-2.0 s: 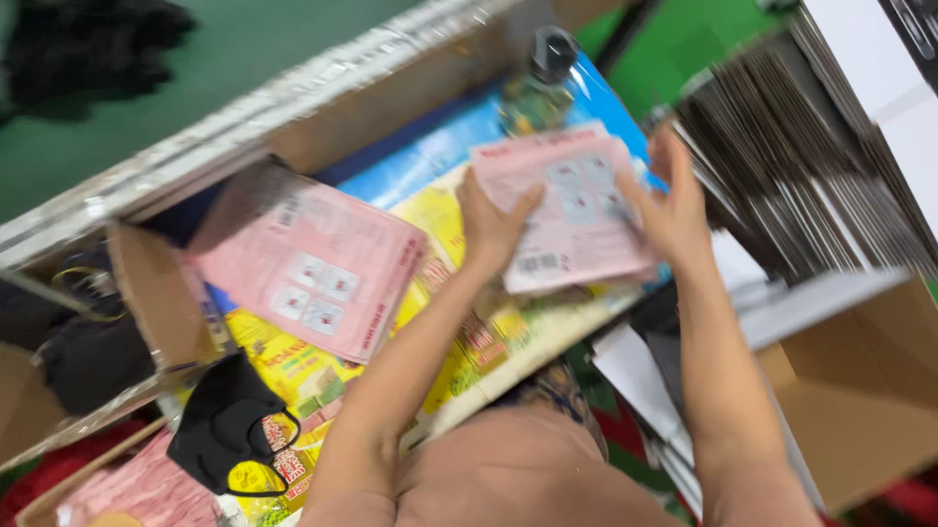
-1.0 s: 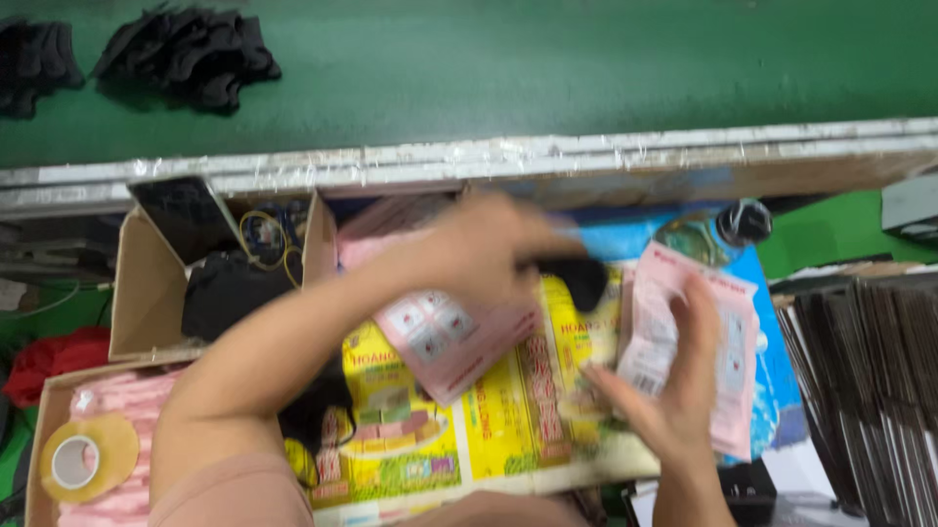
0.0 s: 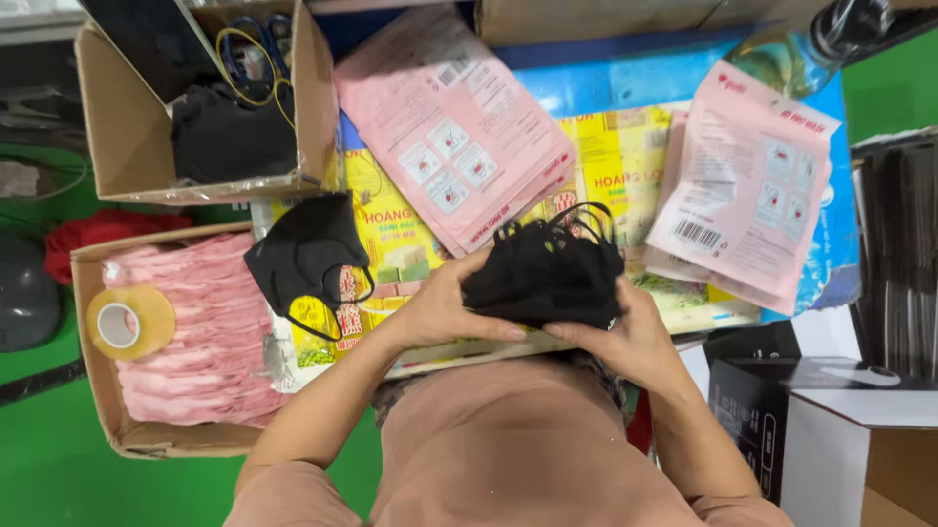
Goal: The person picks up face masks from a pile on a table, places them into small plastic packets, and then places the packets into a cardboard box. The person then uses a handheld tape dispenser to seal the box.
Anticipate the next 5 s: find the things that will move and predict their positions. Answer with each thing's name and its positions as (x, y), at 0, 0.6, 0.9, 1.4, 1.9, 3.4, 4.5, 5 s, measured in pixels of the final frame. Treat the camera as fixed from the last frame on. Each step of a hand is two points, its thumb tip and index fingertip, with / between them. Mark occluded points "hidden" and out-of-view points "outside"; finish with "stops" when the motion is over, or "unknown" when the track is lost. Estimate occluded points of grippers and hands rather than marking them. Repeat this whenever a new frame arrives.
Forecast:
bunch of black masks: (545, 275) (579, 293) (571, 311) (558, 352) (613, 352) (618, 243) (588, 262) hidden
pink plastic packet: (451, 129) (451, 129) (451, 129) (451, 129) (451, 129) (489, 130) (580, 266) (631, 374)
left hand: (509, 338)/(518, 262) (505, 339)/(540, 289) (517, 352)/(523, 256) (533, 352)/(554, 303) (426, 244)/(515, 301) (520, 206)/(522, 192) (573, 356)/(589, 319) (608, 358)/(608, 337)
right hand: (556, 335)/(565, 286) (577, 335)/(573, 276) (574, 336)/(579, 286) (564, 346)/(578, 301) (567, 328)/(561, 301) (583, 268)/(599, 230) (610, 313)/(613, 281) (660, 380)/(680, 328)

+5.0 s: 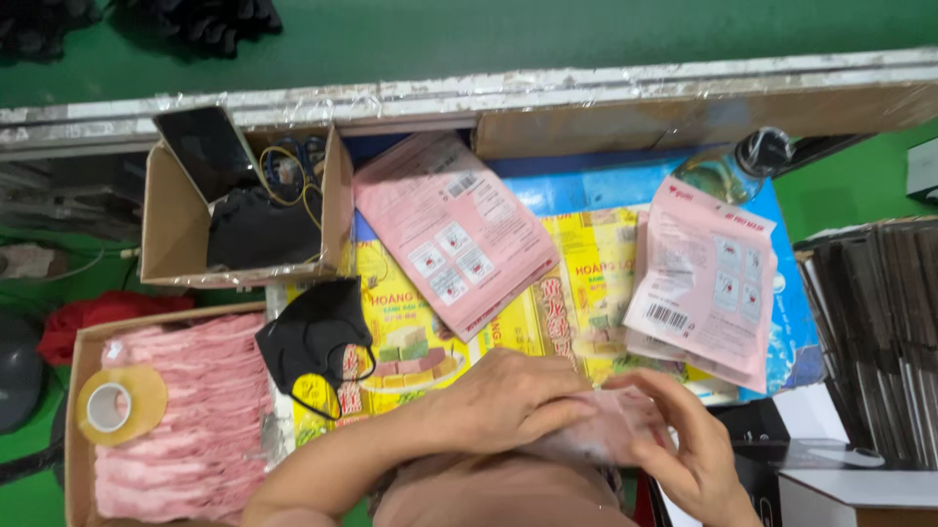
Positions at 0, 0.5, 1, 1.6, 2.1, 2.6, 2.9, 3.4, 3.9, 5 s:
stack of filled pink packets: (703, 283) (703, 283) (703, 283) (703, 283) (698, 276) (730, 300) (668, 316) (773, 392) outside outside
pink plastic packet: (601, 425) (616, 427) (597, 411) (652, 342) (686, 275) hidden hidden hidden hidden hidden
black and white cardboard box with lid: (835, 490) (835, 490) (835, 490) (835, 490) (835, 490) (835, 490) (835, 490) (835, 490) hidden outside
left hand: (583, 416)/(582, 398) (610, 419)/(603, 412) (592, 393)/(593, 381) (618, 298)/(606, 271) (684, 273)/(653, 242) (613, 366)/(595, 221) (587, 383)/(578, 271) (679, 487)/(675, 332) outside/(931, 515) (763, 524)/(773, 526)
right hand: (637, 440)/(646, 388) (615, 422)/(615, 415) (629, 435)/(630, 437) (663, 386)/(691, 339) (709, 308)/(759, 273) (664, 413)/(701, 350) (617, 408)/(657, 357) (684, 405)/(727, 367) outside outside/(824, 522)

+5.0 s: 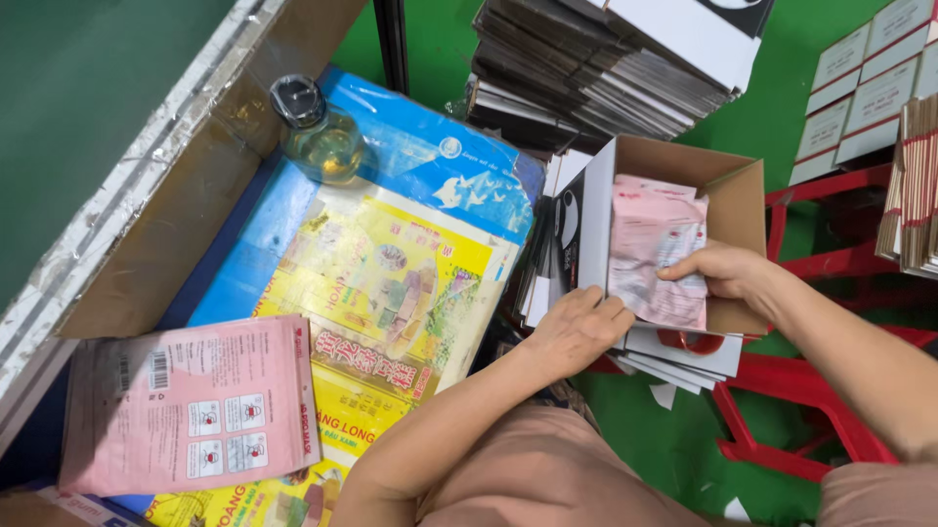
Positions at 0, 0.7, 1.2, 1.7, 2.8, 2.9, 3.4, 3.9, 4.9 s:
stack of filled pink packets: (658, 252) (639, 235) hidden hidden hidden hidden hidden (583, 280) (583, 280)
bunch of black masks: outside outside outside outside outside (232, 494) (252, 500) (346, 471) (279, 464)
black and white cardboard box with lid: (674, 237) (643, 227) (534, 312) stops
left hand: (608, 326)/(613, 322) (606, 326)/(609, 324) (270, 376)/(238, 343) outside (354, 427)/(263, 327) (388, 409)/(297, 355) (346, 440)/(355, 365) (407, 454)/(316, 371) (379, 398)/(338, 361)
right hand: (659, 273)/(644, 252) (603, 287)/(608, 229) (485, 292)/(468, 252) (403, 326)/(391, 302) (393, 328)/(351, 283) (411, 357)/(380, 326) (426, 357)/(399, 331) (462, 326)/(444, 311) (400, 362)/(372, 331)

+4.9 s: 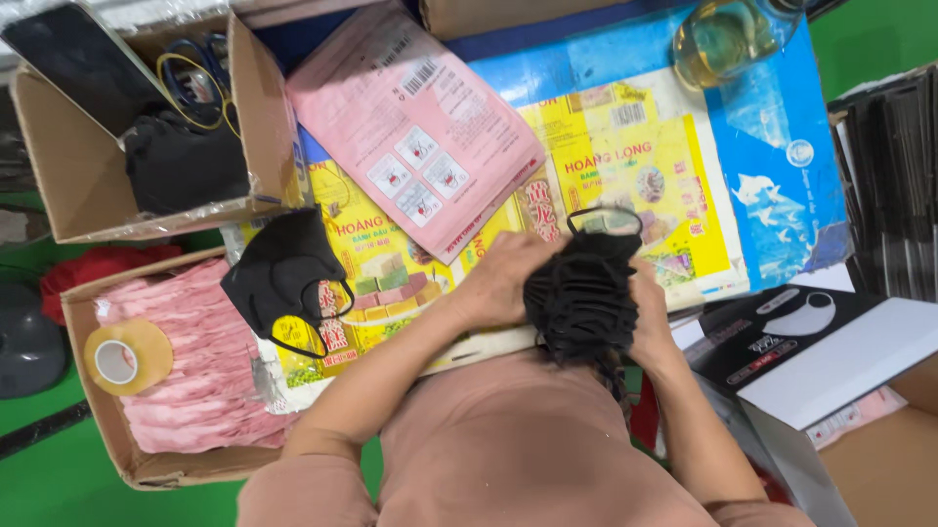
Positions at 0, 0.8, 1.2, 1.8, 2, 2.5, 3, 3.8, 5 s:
bunch of black masks: (583, 297) (561, 326) (639, 201) (583, 215) (564, 232) (645, 259) (558, 258) hidden hidden
pink plastic packet: (418, 132) (418, 132) (424, 120) (431, 142) (431, 153) (490, 199) (569, 291) (517, 405) (484, 382)
left hand: (555, 300)/(568, 246) (531, 320)/(568, 285) (495, 227)/(494, 206) (504, 223)/(504, 216) (494, 196)/(487, 199) (555, 260)/(547, 246) (617, 350)/(623, 303) (604, 308)/(595, 287) (551, 310)/(546, 303)
right hand: (583, 293)/(595, 251) (559, 321)/(556, 271) (615, 215)/(597, 200) (557, 246)/(566, 215) (564, 243)/(564, 215) (584, 267)/(577, 236) (601, 287)/(600, 267) (618, 318)/(622, 296) (652, 335)/(645, 322)

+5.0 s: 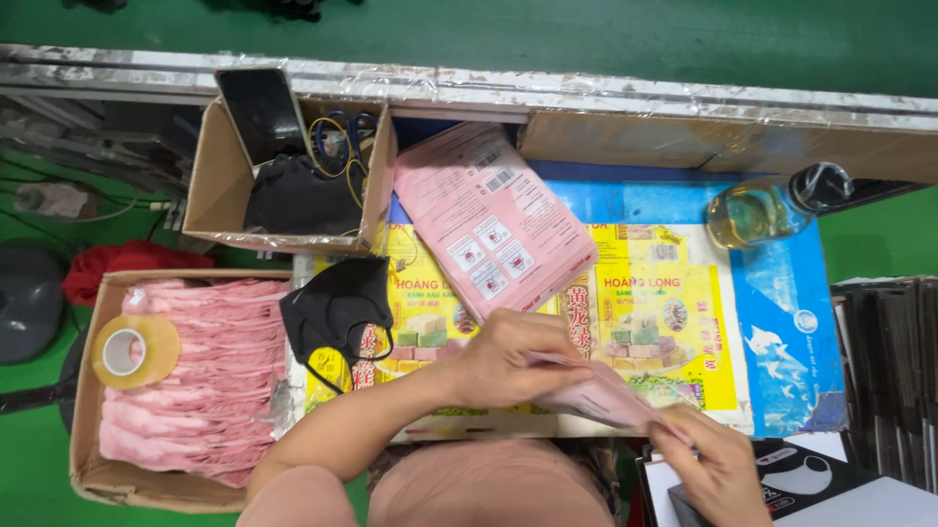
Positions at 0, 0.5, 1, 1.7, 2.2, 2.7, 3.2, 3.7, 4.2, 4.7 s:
bunch of black masks: hidden hidden hidden (617, 391) (766, 497) (562, 378) (551, 407) (574, 427) (635, 337) (599, 317)
pink plastic packet: (594, 389) (663, 339) (724, 326) stops
pink plastic packet: (494, 220) (494, 220) (494, 220) (494, 220) (494, 220) (494, 220) (494, 220) (494, 220) (490, 230) (548, 252)
left hand: (588, 380)/(583, 373) (525, 236)/(505, 190) unknown
right hand: (662, 429)/(655, 415) (683, 401)/(701, 364) (629, 336)/(651, 297) (608, 394)/(617, 356) (620, 425)/(641, 384) (569, 410)/(589, 358) (557, 407)/(568, 378) (571, 402)/(573, 350) (600, 355)/(614, 327) (573, 339)/(580, 311)

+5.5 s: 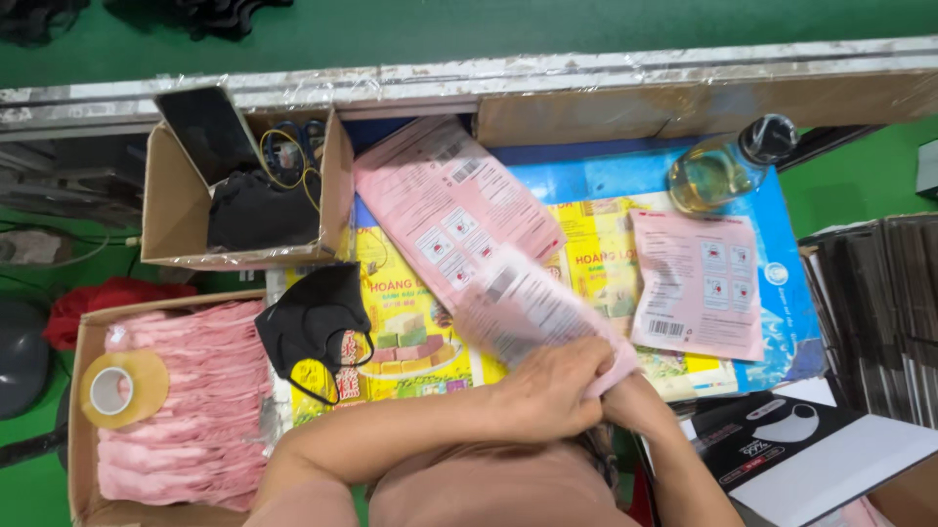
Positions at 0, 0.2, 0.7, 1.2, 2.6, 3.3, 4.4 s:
bunch of black masks: (213, 16) (213, 16) (213, 16) (213, 16) (213, 16) hidden outside
pink plastic packet: (542, 319) (589, 352) (651, 423) (639, 441) (657, 373) (657, 354) (715, 292)
left hand: (595, 388)/(598, 358) (626, 431)/(646, 385) (627, 409)/(628, 398) (634, 413)/(622, 406) (594, 356)/(586, 347) (599, 350)/(595, 339) outside
right hand: (596, 365)/(585, 348) (607, 388)/(603, 363) (672, 421)/(690, 386) (631, 422)/(629, 408) (643, 419)/(641, 405) (637, 403)/(640, 388) (730, 337)/(782, 330)

